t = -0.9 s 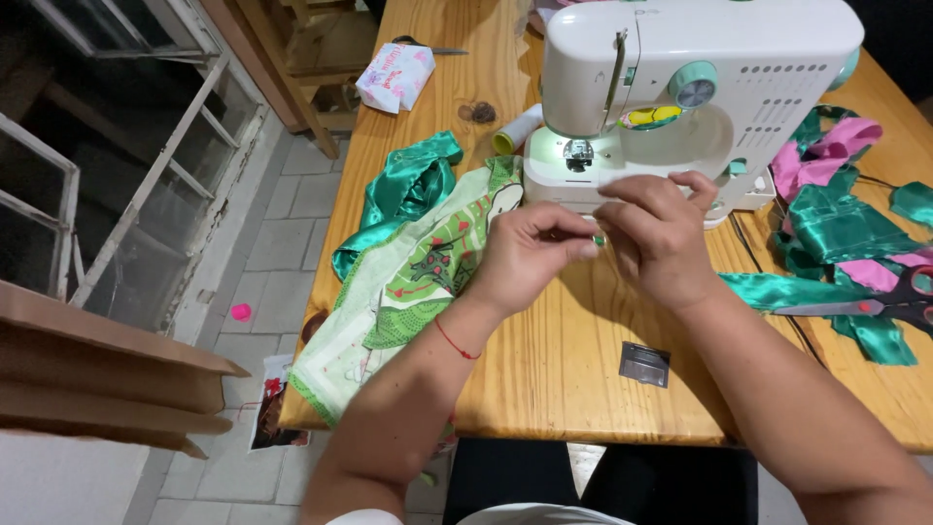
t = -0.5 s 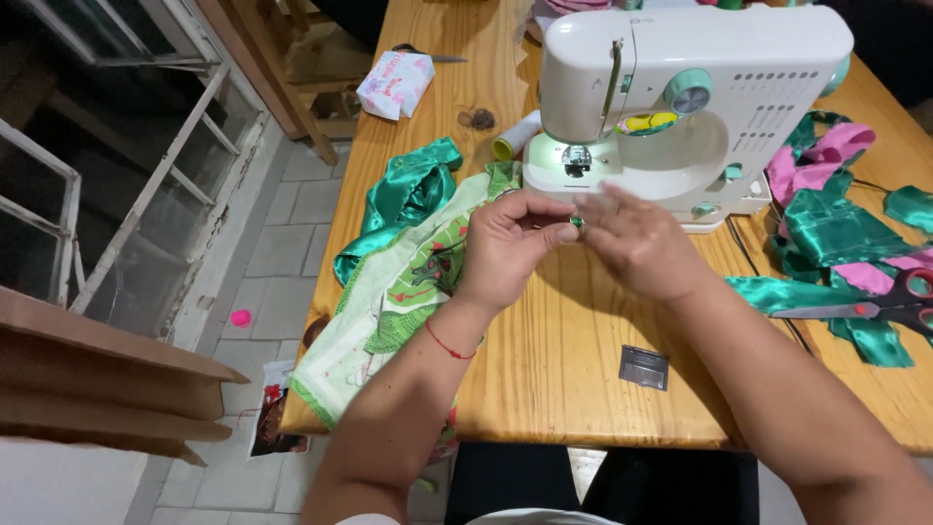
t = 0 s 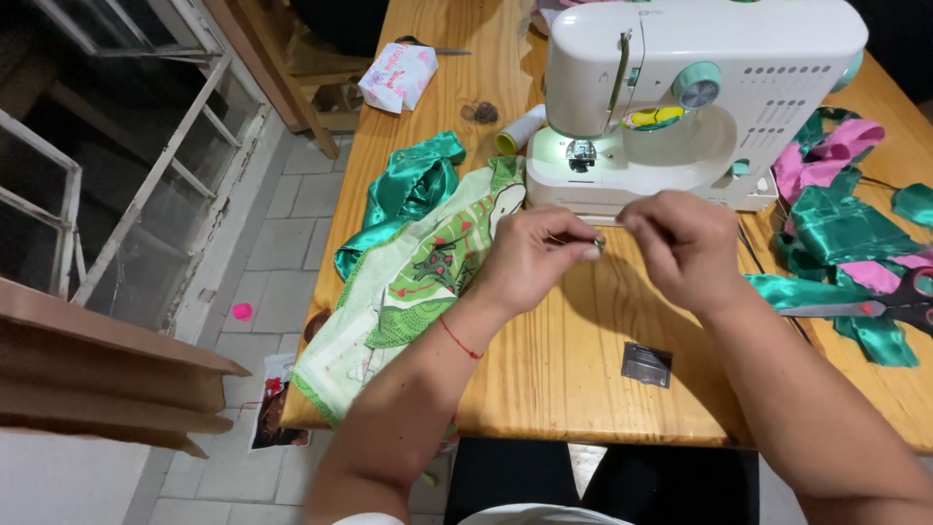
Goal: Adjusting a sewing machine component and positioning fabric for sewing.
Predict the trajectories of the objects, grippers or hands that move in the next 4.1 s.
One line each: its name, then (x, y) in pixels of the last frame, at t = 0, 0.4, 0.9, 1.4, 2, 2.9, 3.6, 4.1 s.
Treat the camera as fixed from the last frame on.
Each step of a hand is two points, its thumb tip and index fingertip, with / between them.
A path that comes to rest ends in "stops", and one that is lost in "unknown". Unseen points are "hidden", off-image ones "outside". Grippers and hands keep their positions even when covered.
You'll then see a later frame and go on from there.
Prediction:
small bobbin with green thread: (599, 242) (586, 226) (593, 235) (585, 224) (581, 223) (582, 240) (600, 243) (608, 249)
left hand: (596, 250)/(598, 227) (587, 235)/(583, 218) (594, 242)/(592, 228) (588, 232)/(582, 215) (580, 230)/(575, 212) (579, 247)/(578, 228) (599, 251)/(599, 226) (612, 257)/(607, 237)
right hand: (623, 220)/(617, 219) (590, 251)/(588, 250) (607, 237)/(602, 243) (588, 251)/(594, 254) (595, 240)/(594, 250) (588, 263)/(584, 272) (613, 226)/(608, 233) (617, 224)/(611, 227)

